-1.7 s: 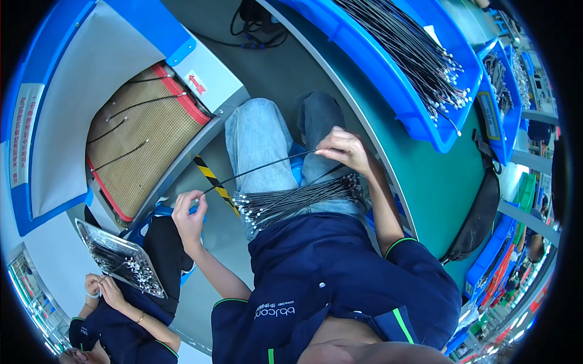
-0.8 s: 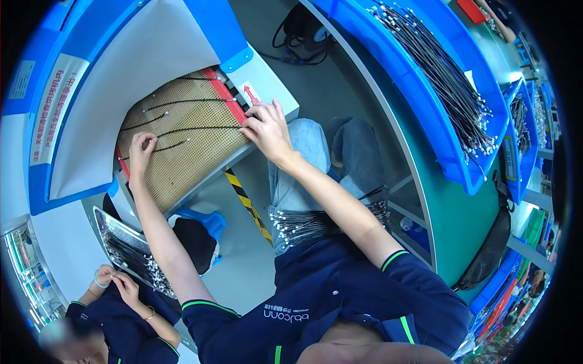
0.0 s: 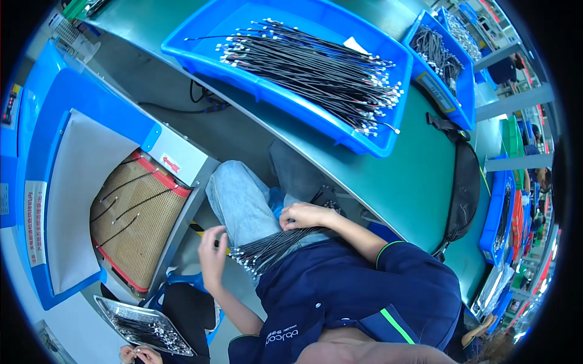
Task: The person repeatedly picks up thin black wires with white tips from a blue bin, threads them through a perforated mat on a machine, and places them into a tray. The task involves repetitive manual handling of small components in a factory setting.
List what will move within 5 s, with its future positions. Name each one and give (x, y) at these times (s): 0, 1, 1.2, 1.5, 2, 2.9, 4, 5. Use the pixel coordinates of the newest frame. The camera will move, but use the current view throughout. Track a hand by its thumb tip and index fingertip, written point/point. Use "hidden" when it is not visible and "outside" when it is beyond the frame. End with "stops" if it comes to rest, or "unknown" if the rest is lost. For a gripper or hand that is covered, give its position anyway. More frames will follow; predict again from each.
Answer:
black wire with white tips: hidden (294, 206) (293, 204) (291, 202) (295, 188) (288, 197) (239, 211) (233, 218)
left hand: (223, 236)/(221, 230) (256, 231)/(255, 229) (258, 229)/(256, 227) (257, 223)/(253, 218) (293, 234)/(291, 222) (263, 216)/(259, 212) (204, 244)/(201, 241) (189, 254)/(186, 253)
right hand: (286, 232)/(286, 228) (268, 230)/(263, 224) (268, 225)/(266, 220) (267, 220)/(265, 215) (280, 194)/(276, 187) (273, 212)/(272, 206) (287, 192)/(287, 185) (283, 201)/(284, 196)

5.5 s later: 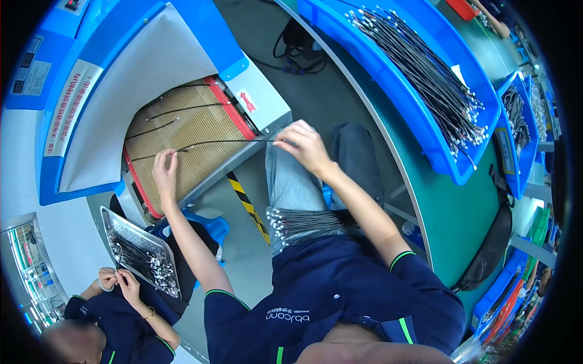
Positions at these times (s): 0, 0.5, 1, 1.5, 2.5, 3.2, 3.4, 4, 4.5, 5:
black wire with white tips: (223, 141) (195, 131) (201, 114) stops
black wire with white tips: hidden hidden hidden (323, 215) (354, 188) (356, 188) (346, 185) (313, 178) (306, 183) (306, 185)
left hand: (175, 153)/(172, 151) (164, 143)/(161, 140) (219, 164)/(220, 158) (308, 218)/(308, 211) (309, 198)/(307, 193) (308, 195)/(309, 191) (293, 196)/(293, 192) (243, 200)/(240, 197) (236, 201)/(235, 198) (236, 199)/(234, 196)
right hand: (278, 146)/(280, 139) (244, 136)/(245, 130) (321, 209)/(323, 200) (331, 224)/(333, 218) (325, 197)/(323, 191) (328, 194)/(328, 189) (333, 191)/(333, 185) (356, 178)/(355, 172) (353, 184)/(353, 180) (354, 187)/(355, 182)

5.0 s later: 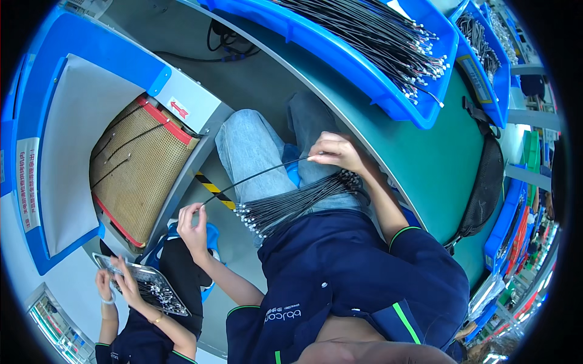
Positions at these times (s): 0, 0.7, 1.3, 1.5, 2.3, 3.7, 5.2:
black wire with white tips: (253, 176) (150, 151) (139, 160) (139, 146) stops
black wire with white tips: hidden hidden hidden hidden (276, 193) (275, 189) (294, 173)
left hand: (201, 207)/(198, 205) (128, 160)/(126, 157) (125, 176)/(121, 172) (120, 175)/(113, 168) (252, 200)/(252, 193) (253, 206)/(252, 197) (267, 189)/(266, 182)
right hand: (311, 161)/(311, 155) (234, 134)/(236, 129) (193, 145)/(191, 139) (211, 150)/(208, 142) (298, 191)/(298, 187) (301, 183)/(300, 179) (284, 182)/(282, 176)

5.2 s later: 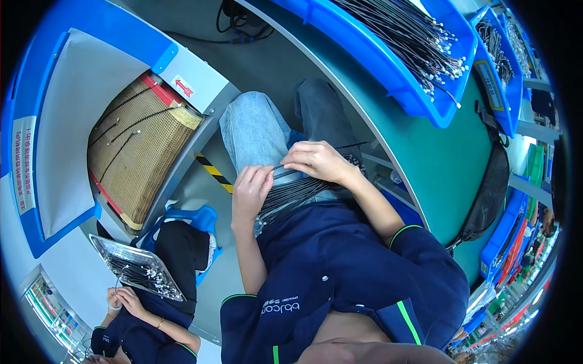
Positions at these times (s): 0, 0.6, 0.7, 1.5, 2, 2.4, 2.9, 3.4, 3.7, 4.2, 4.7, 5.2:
black wire with white tips: (301, 160) (300, 160) (300, 160) (301, 156) (268, 153) (262, 155) (261, 156) (258, 166) (255, 165) (159, 139) (141, 132) (131, 126)
left hand: (271, 174)/(270, 168) (267, 175)/(265, 171) (267, 175)/(265, 172) (266, 173)/(264, 170) (221, 184)/(218, 182) (208, 190)/(205, 188) (208, 193)/(205, 191) (202, 195)/(199, 194) (200, 194)/(196, 192) (133, 160)/(131, 158) (118, 149)/(114, 144) (223, 170)/(222, 160)
right hand: (289, 168)/(287, 162) (289, 169)/(284, 164) (289, 169)/(284, 164) (293, 165)/(284, 157) (313, 145)/(313, 139) (317, 141)/(317, 135) (317, 147)/(318, 142) (317, 157)/(318, 152) (316, 154)/(316, 150) (222, 124)/(222, 118) (196, 123)/(194, 115) (295, 170)/(295, 163)

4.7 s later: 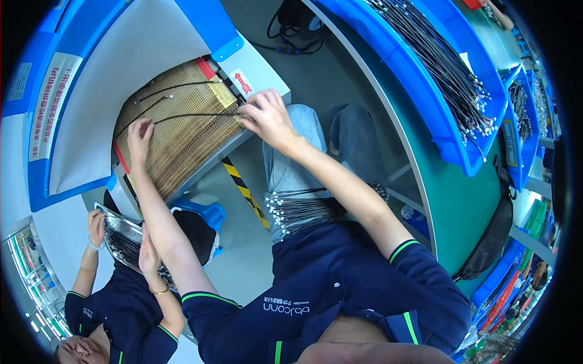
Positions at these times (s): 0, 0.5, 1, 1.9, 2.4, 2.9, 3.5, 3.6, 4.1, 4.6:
black wire with white tips: (194, 115) (211, 102) stops
black wire with white tips: (312, 190) (316, 189) (317, 183) (339, 168) (340, 167) (341, 167) (339, 167) (340, 167) (337, 167) (334, 169)
left hand: (150, 125)/(147, 119) (261, 173)/(262, 164) (278, 191)/(277, 186) (298, 183)/(295, 178) (295, 181)/(294, 178) (297, 183)/(294, 175) (295, 182)/(293, 177) stops
right hand: (244, 121)/(245, 113) (326, 188)/(326, 182) (333, 183)/(334, 180) (312, 182)/(308, 176) (322, 176)/(318, 170) (322, 176)/(319, 169) unknown

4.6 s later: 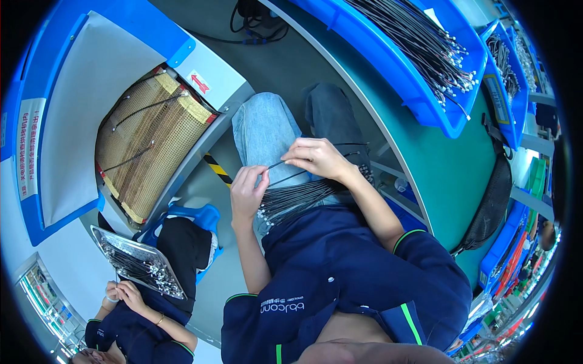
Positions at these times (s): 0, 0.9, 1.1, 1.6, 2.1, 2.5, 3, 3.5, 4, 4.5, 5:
black wire with white tips: (306, 153) (306, 153) (306, 154) (275, 153) (268, 155) (266, 155) (256, 152) (174, 125) (160, 116) (157, 111) (157, 111)
left hand: (266, 173)/(263, 168) (267, 174)/(265, 171) (266, 174)/(265, 170) (230, 186)/(228, 182) (217, 191)/(214, 187) (215, 192)/(212, 189) (202, 182)/(200, 180) (133, 145)/(131, 143) (125, 132)/(123, 129) (190, 156)/(187, 148) (262, 185)/(261, 177)
right hand: (290, 165)/(285, 159) (290, 164)/(285, 160) (289, 165)/(284, 161) (322, 142)/(321, 136) (324, 140)/(324, 135) (321, 143)/(320, 138) (313, 141)/(314, 136) (228, 125)/(228, 119) (204, 120)/(203, 114) (290, 166)/(289, 162) (303, 178)/(301, 174)

